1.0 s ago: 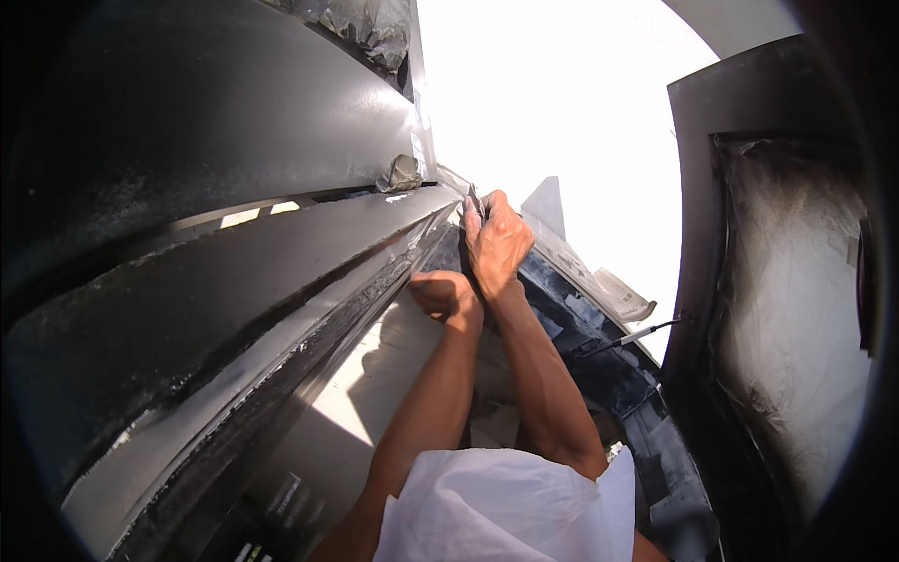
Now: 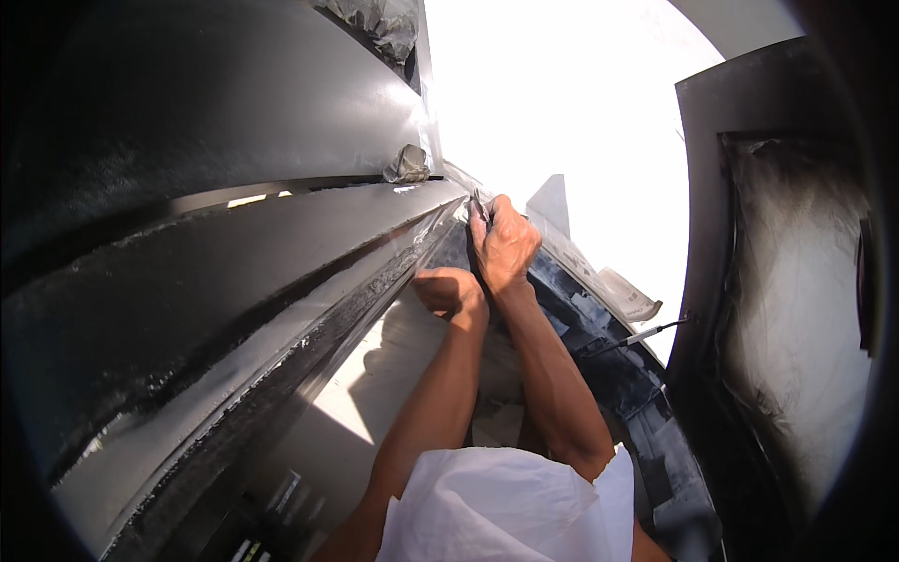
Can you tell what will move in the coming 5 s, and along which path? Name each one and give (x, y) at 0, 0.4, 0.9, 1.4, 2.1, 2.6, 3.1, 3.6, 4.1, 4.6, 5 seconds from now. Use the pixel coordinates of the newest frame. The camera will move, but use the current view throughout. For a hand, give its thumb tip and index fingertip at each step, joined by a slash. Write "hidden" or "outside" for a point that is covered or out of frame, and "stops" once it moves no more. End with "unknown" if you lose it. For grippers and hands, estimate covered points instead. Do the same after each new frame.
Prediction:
small folded gray sandpaper: (480, 207) (480, 205) (491, 203) (493, 198) (479, 199) (494, 188) (550, 230) (587, 276) (482, 216) (496, 221) (490, 211)
right hand: (472, 207)/(490, 212) (470, 205)/(489, 212) (476, 205)/(498, 216) (476, 205)/(498, 214) (471, 205)/(490, 211) (488, 193)/(508, 197) (540, 238)/(557, 227) (577, 277)/(587, 267) (484, 228)/(496, 218) (495, 229)/(510, 219) (493, 223)/(509, 219)

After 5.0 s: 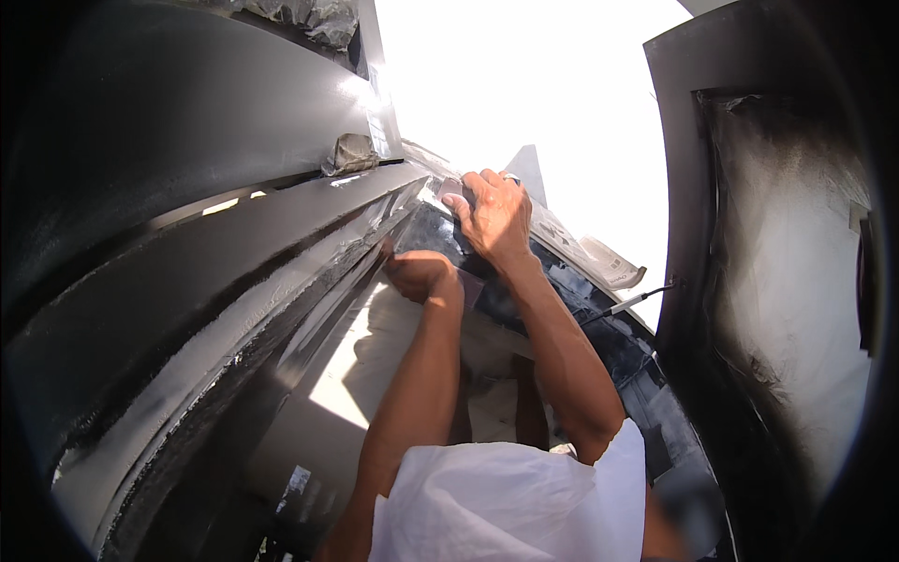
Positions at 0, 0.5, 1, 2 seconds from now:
small folded gray sandpaper: (454, 191) (475, 185) (534, 237) (541, 240)
right hand: (458, 203)/(474, 197) (463, 197)/(487, 192) (514, 242)/(534, 228) (538, 252)/(559, 241)

